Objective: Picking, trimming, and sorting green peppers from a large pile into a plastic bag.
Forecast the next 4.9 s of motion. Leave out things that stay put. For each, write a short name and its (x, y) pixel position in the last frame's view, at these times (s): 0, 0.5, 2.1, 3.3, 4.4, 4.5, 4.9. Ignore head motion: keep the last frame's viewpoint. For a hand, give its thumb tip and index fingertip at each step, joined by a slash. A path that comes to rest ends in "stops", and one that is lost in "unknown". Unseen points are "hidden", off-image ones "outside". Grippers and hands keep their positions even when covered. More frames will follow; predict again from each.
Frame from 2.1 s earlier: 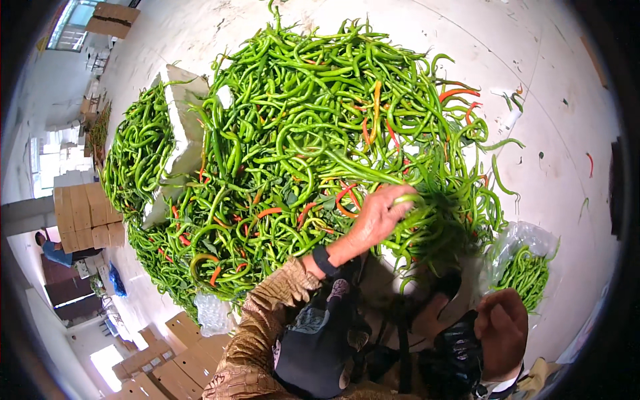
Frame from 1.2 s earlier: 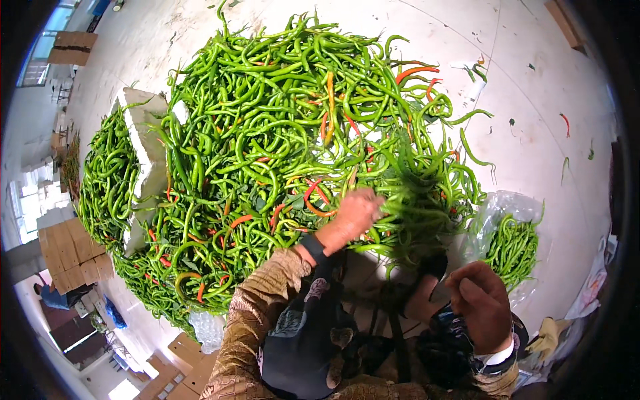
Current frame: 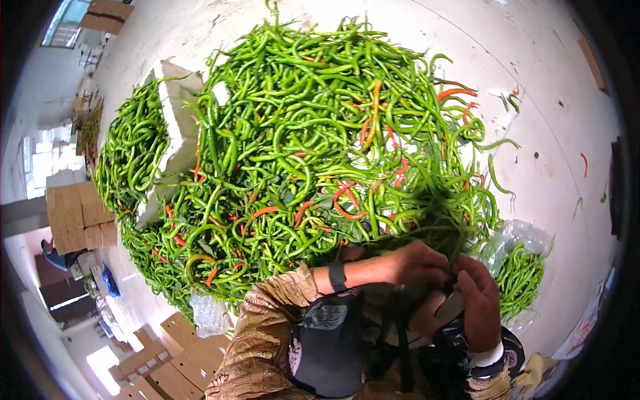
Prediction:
handful of green peppers: hidden hidden hidden (218, 123) (284, 275) (288, 294) hidden
left hand: (441, 275)/(445, 272) (373, 192)/(374, 173) (310, 276)/(313, 278) (236, 158)/(235, 132) (280, 303)/(290, 290) (286, 321)/(297, 311) (269, 203)/(261, 188)
right hand: (463, 276)/(458, 261) (450, 273)/(445, 266) (434, 284)/(428, 277) (428, 288)/(423, 281) (423, 294)/(416, 287) stops

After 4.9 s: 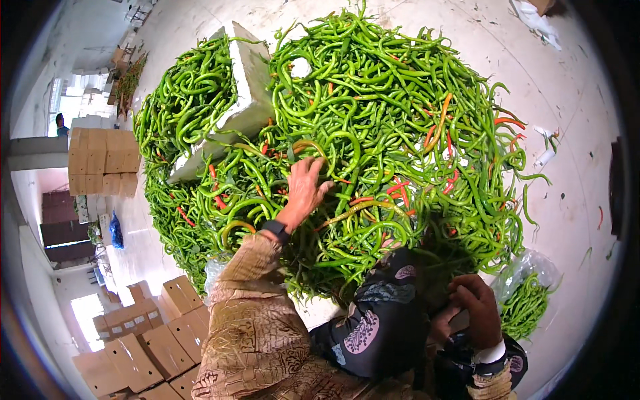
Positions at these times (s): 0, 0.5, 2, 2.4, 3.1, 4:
long curved green pepper: (352, 142) (359, 178) hidden hidden hidden hidden
left hand: (328, 182)/(323, 166) (346, 226)/(357, 224) (332, 266)/(333, 257) (308, 159)/(310, 147) (317, 180)/(316, 152) (384, 188)/(402, 163)
right hand: (463, 290)/(457, 284) (460, 290)/(454, 284) (459, 273)/(459, 257) (456, 277)/(454, 264) (451, 278)/(446, 271) (461, 279)/(458, 267)

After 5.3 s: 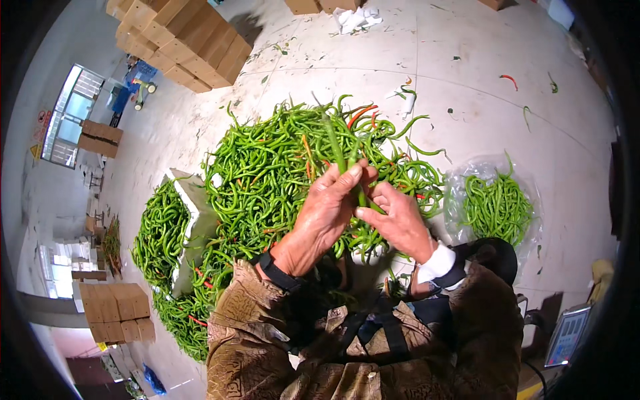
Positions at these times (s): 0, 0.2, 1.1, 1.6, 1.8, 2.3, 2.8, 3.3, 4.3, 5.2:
long hooked green pepper: (360, 192) (382, 184) (402, 172) (523, 167) (520, 209) hidden hidden hidden hidden hidden
arched green pepper: hidden hidden hidden hidden hidden hidden hidden hidden (346, 197) (369, 196)
straight green pepper: (336, 150) (345, 167) (360, 186) hidden hidden hidden hidden hidden hidden hidden
left hand: (352, 168)/(360, 165) (350, 167)/(362, 160) (349, 187)/(351, 170) (358, 205)/(360, 190) (367, 201)/(368, 186) (267, 218)/(272, 213) (273, 232)/(266, 222) (285, 226)/(278, 220) (271, 233)/(269, 236) (293, 216)/(284, 207)
right hand: (358, 207)/(363, 192) (378, 195)/(370, 191) (405, 185)/(387, 181) (522, 185)/(512, 178) (535, 206)/(533, 199) (443, 253)/(433, 244) (363, 223)/(358, 220) (358, 227)/(356, 226) (357, 198)/(354, 203) (366, 197)/(366, 198)

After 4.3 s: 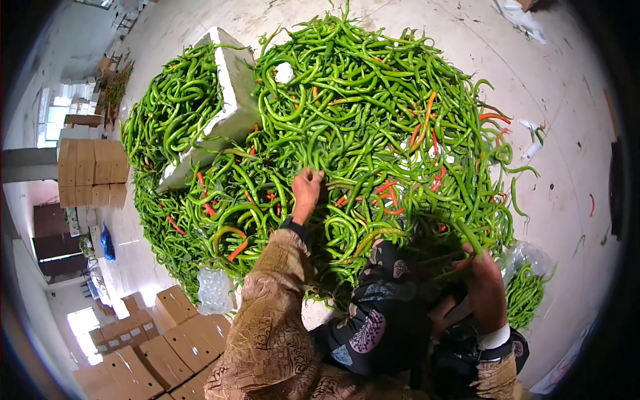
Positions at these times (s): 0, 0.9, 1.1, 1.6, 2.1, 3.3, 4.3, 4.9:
arched green pepper: (468, 235) (481, 246) (467, 256) (468, 261) (505, 256) (509, 282) (516, 282) (514, 278)
handful of green peppers: hidden hidden (343, 153) (350, 162) (455, 187) (472, 221) hidden hidden
left hand: (317, 175)/(312, 176) (360, 174)/(355, 156) (346, 167)/(347, 155) (356, 182)/(353, 168) (447, 218)/(448, 190) (453, 230)/(450, 231) (447, 235)/(442, 239) (458, 253)/(456, 264)
right hand: (483, 255)/(467, 245) (482, 248)/(474, 240) (468, 255)/(459, 248) (463, 267)/(456, 256) (498, 260)/(487, 250) (503, 283)/(507, 266) (511, 284)/(511, 272) (509, 281)/(510, 269)

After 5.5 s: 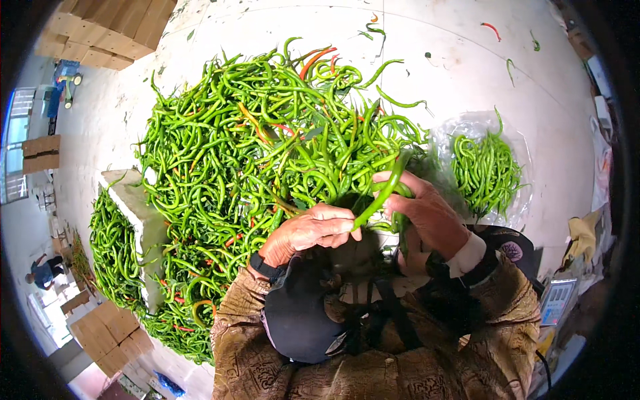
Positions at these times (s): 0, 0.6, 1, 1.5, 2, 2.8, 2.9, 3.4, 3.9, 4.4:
arched green pepper: (402, 190) (394, 184) (393, 179) (400, 174) (405, 166) (387, 177) (389, 178) (395, 180) (392, 187) (383, 191)
long thick green pepper: (384, 195) (362, 173) (351, 172) (332, 160) (346, 187) hidden hidden hidden hidden hidden
curled green pepper: hidden hidden hidden hidden hidden (346, 197) (349, 198) (312, 184) hidden hidden
left hand: (353, 224)/(355, 238) (338, 224)/(332, 213) (324, 223)/(334, 215) (262, 208)/(285, 227) (284, 214)/(296, 232) (328, 195)/(326, 189) (333, 200)/(332, 196) (292, 203)/(299, 205) (311, 203)/(309, 202) (334, 196)/(322, 196)
right hand: (387, 200)/(377, 190) (391, 225)/(371, 177) (383, 193)/(369, 173) (395, 170)/(382, 168) (404, 162)/(389, 157) (383, 185)/(380, 174) (385, 184)/(382, 174) (385, 185)/(383, 176) (380, 197)/(375, 187) (375, 199)/(369, 186)

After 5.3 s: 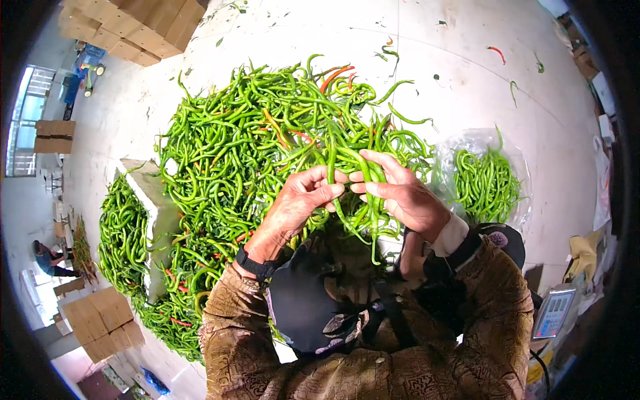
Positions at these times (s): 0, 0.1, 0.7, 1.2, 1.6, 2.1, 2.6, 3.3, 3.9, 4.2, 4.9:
arched green pepper: (372, 175) (374, 170) (397, 171) (396, 193) (457, 161) (433, 182) (479, 187) (465, 166) (548, 172) hidden hidden
slender wavy green pepper: (332, 185) (334, 184) (324, 189) (372, 191) (349, 211) (397, 215) (495, 218) (475, 205) (544, 196) hidden hidden
left hand: (342, 187)/(345, 180) (346, 190)/(349, 181) (336, 197)/(336, 192) (386, 192)/(379, 191) (362, 212)/(364, 200) (412, 228)/(398, 179) (435, 205)/(430, 172) (443, 199)/(444, 192) (348, 221)/(352, 194) (278, 211)/(274, 189) (258, 272)/(259, 269)
right hand: (369, 185)/(360, 157) (368, 190)/(361, 153) (401, 186)/(378, 149) (392, 219)/(387, 149) (465, 175)/(439, 128) (451, 202)/(415, 142) (504, 174)/(458, 155) (488, 160)/(454, 154) (549, 171)/(543, 170) (530, 187)/(529, 190) (438, 279)/(420, 255)

